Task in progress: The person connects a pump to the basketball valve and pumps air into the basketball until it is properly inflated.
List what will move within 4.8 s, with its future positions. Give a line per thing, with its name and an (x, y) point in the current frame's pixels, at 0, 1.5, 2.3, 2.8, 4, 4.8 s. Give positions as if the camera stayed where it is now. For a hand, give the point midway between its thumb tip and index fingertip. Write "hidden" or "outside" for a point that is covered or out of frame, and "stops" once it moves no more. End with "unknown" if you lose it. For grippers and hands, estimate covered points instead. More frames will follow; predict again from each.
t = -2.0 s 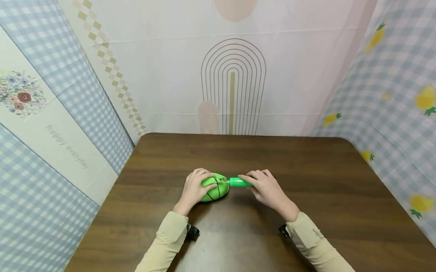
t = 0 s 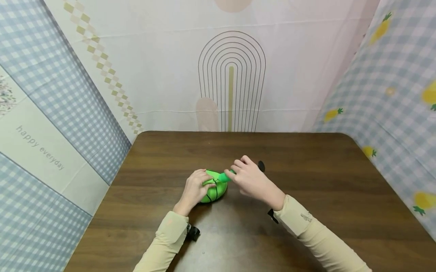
small green basketball: (211, 187) (208, 185) (209, 185) (210, 185) (211, 187) (189, 181)
green hand pump with black plunger: (236, 174) (239, 171) (233, 170) (230, 170) (233, 176) (219, 177)
left hand: (217, 182) (213, 180) (215, 181) (217, 179) (219, 176) (229, 177)

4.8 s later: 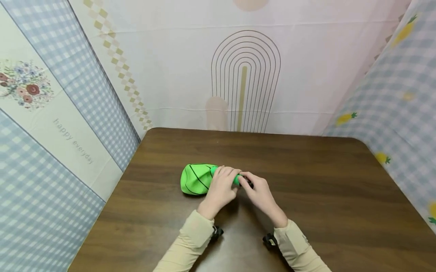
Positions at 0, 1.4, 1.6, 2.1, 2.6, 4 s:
small green basketball: (198, 180) (205, 178) (203, 179) (204, 178) (204, 176) (210, 176)
green hand pump with black plunger: (228, 177) (238, 172) (234, 168) (238, 172) (232, 165) (238, 166)
left hand: (238, 178) (253, 173) (249, 169) (253, 174) (245, 167) (250, 167)
right hand: (240, 177) (263, 170) (280, 169) (260, 173) (276, 169) (265, 164)

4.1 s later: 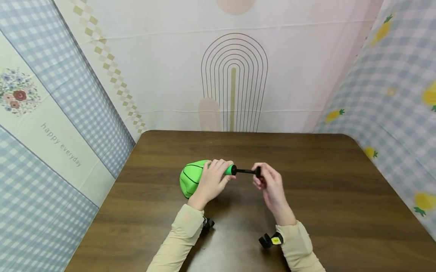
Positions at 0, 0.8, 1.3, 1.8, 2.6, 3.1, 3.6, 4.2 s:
right hand: (260, 167) (249, 170) (253, 167) (261, 166) (259, 165) (249, 165) (266, 162) (263, 162)

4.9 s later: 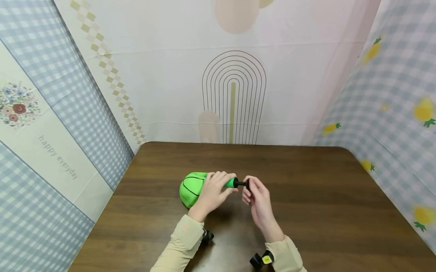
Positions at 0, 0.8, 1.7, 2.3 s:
right hand: (250, 179) (247, 181) (260, 177) (246, 180)

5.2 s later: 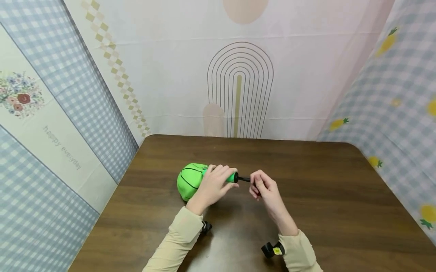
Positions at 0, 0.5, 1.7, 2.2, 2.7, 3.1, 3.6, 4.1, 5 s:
green hand pump with black plunger: (223, 175) (215, 171) (225, 179) (216, 174) (219, 176) (214, 174) (217, 173) stops
left hand: (239, 178) (231, 174) (241, 183) (230, 178) (233, 181) (228, 179) (231, 178) stops
right hand: (255, 179) (265, 176) (248, 183) (264, 186) (251, 184) (248, 184) (253, 180) (244, 177) (239, 177)

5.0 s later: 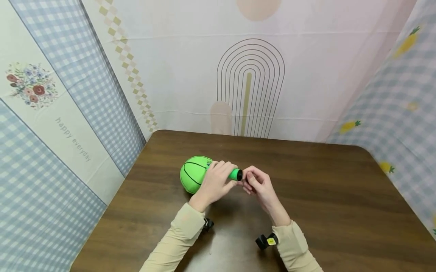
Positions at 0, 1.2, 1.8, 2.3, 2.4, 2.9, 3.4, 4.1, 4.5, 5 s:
small green basketball: (198, 175) (189, 172) (200, 176) (194, 176) (194, 179) (192, 177) (198, 179) (198, 179) (199, 175) (207, 171)
green hand pump with black plunger: (227, 171) (219, 168) (234, 177) (227, 176) (228, 180) (224, 173) (236, 182) (234, 180) (233, 171) (242, 169)
left hand: (240, 176) (234, 174) (250, 181) (243, 182) (244, 184) (240, 179) (249, 186) (247, 183) (247, 173) (254, 172)
right hand: (246, 175) (268, 175) (255, 173) (271, 176) (264, 178) (274, 173) (259, 178) (264, 174) (284, 166) (271, 164)

